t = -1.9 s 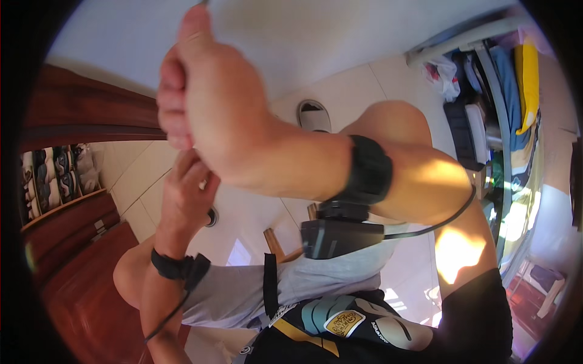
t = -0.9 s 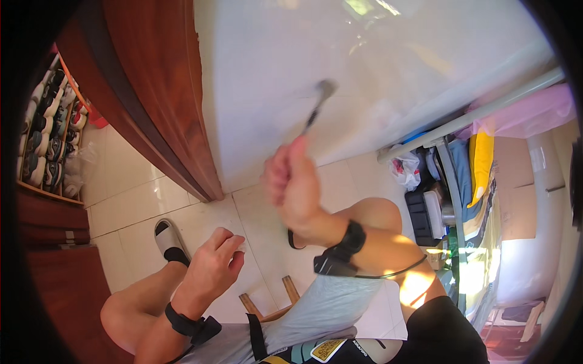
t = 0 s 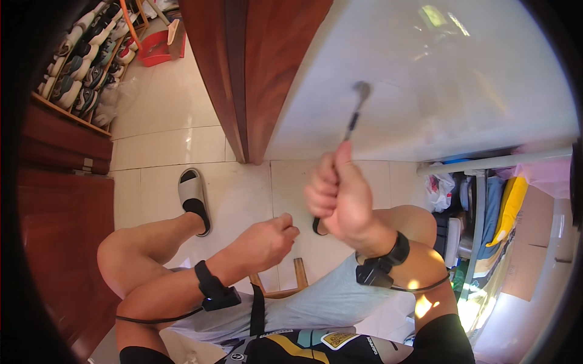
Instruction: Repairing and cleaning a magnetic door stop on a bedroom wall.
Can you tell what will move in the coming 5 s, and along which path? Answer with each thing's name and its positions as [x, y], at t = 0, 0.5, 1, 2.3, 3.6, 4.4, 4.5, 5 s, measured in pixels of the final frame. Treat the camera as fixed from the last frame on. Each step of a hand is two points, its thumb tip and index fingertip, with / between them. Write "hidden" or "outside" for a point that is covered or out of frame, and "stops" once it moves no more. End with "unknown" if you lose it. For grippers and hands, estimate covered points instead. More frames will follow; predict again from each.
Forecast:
metal tapping tool with rounded head: [353, 122] [351, 118] [418, 105] hidden [441, 120] [429, 85] [454, 89] [433, 98]
small white chalk piece: hidden hidden hidden hidden hidden [331, 119] [312, 149] [335, 103]
left hand: [288, 243]/[291, 237] [294, 265]/[294, 260] [293, 272]/[295, 266] [293, 268]/[300, 260] [302, 194]/[315, 187] [314, 120]/[332, 110] [303, 148]/[317, 138] [324, 104]/[342, 90]
right hand: [377, 133]/[356, 172] [365, 127]/[349, 168] [402, 110]/[387, 147] [440, 211]/[430, 232] [415, 176]/[407, 201] [396, 98]/[376, 127] [423, 97]/[398, 122] [406, 103]/[392, 131]

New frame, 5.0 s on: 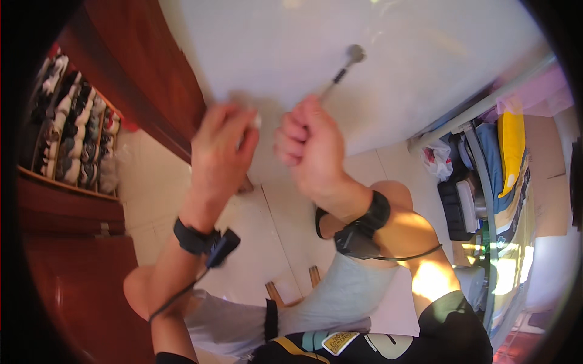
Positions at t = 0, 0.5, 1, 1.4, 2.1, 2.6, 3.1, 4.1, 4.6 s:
metal tapping tool with rounded head: [339, 76] [291, 120] [263, 131] [263, 147] [264, 99] [296, 71] [260, 68] [212, 40] [308, 46]
small white chalk piece: [256, 121] hidden hidden hidden hidden [259, 103] hidden hidden [234, 68]
left hand: [250, 125]/[255, 109] [252, 169]/[254, 165] [259, 220]/[259, 214] [263, 218]/[263, 210] [259, 185]/[260, 172] [257, 122]/[256, 100] [259, 166]/[260, 152] [266, 134]/[251, 121] [228, 81]/[227, 60]
right hand: [316, 94]/[310, 123] [280, 132]/[278, 161] [261, 150]/[267, 177] [259, 167]/[271, 192] [252, 136]/[266, 169] [284, 99]/[287, 139] [268, 96]/[272, 146] [224, 74]/[243, 129] [302, 73]/[300, 123]

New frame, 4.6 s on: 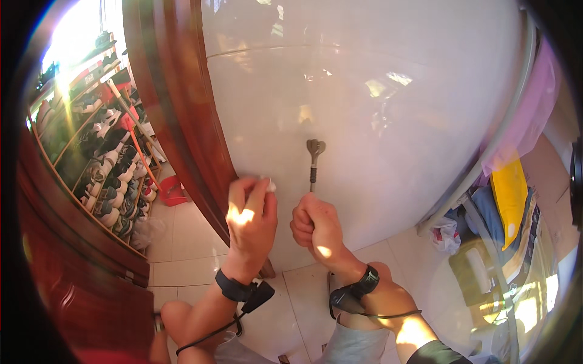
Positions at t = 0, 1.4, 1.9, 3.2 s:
metal tapping tool with rounded head: [313, 174] [348, 163] [337, 182] [335, 206]
small white chalk piece: [271, 186] hidden [290, 170] [272, 277]
left hand: [266, 193]/[267, 181] [283, 195]/[277, 190] [284, 172]/[291, 163] [271, 280]/[275, 273]
right hand: [310, 192]/[309, 222] [342, 176]/[315, 193] [337, 188]/[319, 208] [337, 208]/[326, 231]

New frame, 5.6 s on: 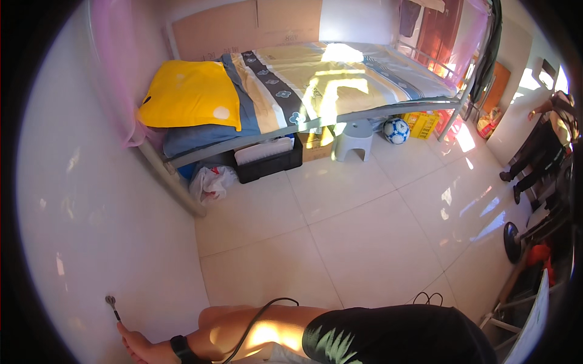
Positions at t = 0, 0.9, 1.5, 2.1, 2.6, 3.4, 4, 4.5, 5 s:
metal tapping tool with rounded head: [117, 315] [141, 351] outside [118, 318] [121, 324] outside [129, 356] [127, 355] [125, 348]
right hand: [118, 319]/[126, 341] [140, 358]/outside outside [123, 329]/[140, 347] [127, 332]/[142, 352] outside [139, 362]/outside outside [139, 361]/outside

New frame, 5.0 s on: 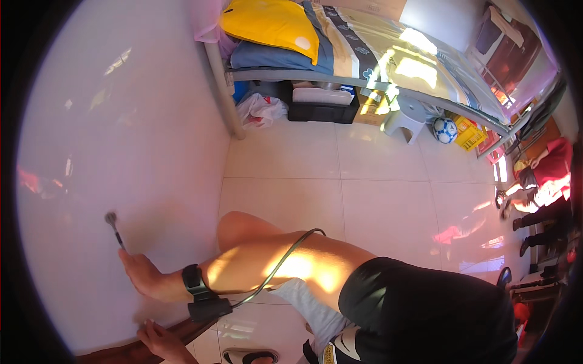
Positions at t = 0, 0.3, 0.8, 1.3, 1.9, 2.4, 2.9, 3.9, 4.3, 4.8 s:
metal tapping tool with rounded head: [118, 238] [126, 240] [130, 229] [147, 302] [135, 299] [148, 287] [134, 258] [155, 319] [157, 325] [137, 304]
small white chalk piece: [152, 322] [152, 318] [144, 309] [165, 317] [155, 303] hidden hidden hidden hidden hidden
left hand: [154, 320]/[151, 316] [155, 323]/[150, 318] [151, 312]/[144, 307] [173, 318]/[167, 316] [169, 308]/[160, 304] [186, 318]/[179, 314] [183, 313]/[175, 308] [197, 316]/[190, 314] [193, 316]/[186, 314] [181, 317]/[175, 316]
right hand: [128, 255]/[140, 278] [130, 250]/[141, 278] [135, 244]/[153, 270] [150, 303]/[172, 305] [146, 309]/[167, 313] [153, 294]/[176, 301] [143, 272]/[165, 290] [165, 324]/[186, 322] [162, 328]/[180, 326] [149, 316]/[175, 320]

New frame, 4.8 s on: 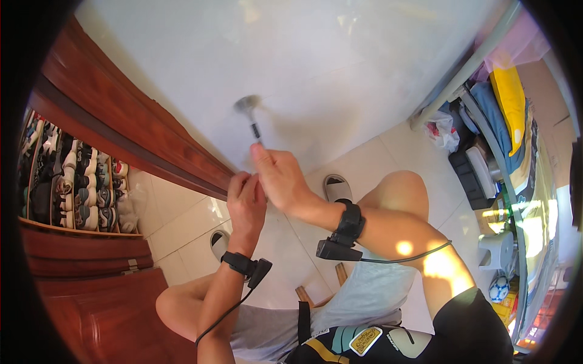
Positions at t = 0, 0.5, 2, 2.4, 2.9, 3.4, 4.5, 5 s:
metal tapping tool with rounded head: [255, 130] [318, 95] [267, 170] [281, 154] [287, 155] [255, 180] [242, 187] [235, 188]
small white chalk piece: hidden [252, 149] [256, 232] [257, 234] [259, 237] [259, 238] [245, 231] [180, 204]
left hand: [261, 181]/[259, 175] [256, 162]/[256, 152] [259, 234]/[260, 227] [260, 236]/[261, 229] [262, 240]/[263, 232] [262, 241]/[262, 233] [244, 234]/[245, 227] [183, 206]/[182, 199]
right hand: [254, 152]/[266, 180] [305, 108]/[294, 142] [266, 176]/[272, 203] [274, 163]/[274, 189] [278, 161]/[276, 188] [255, 191]/[269, 210] [246, 200]/[263, 220] [242, 202]/[259, 219]

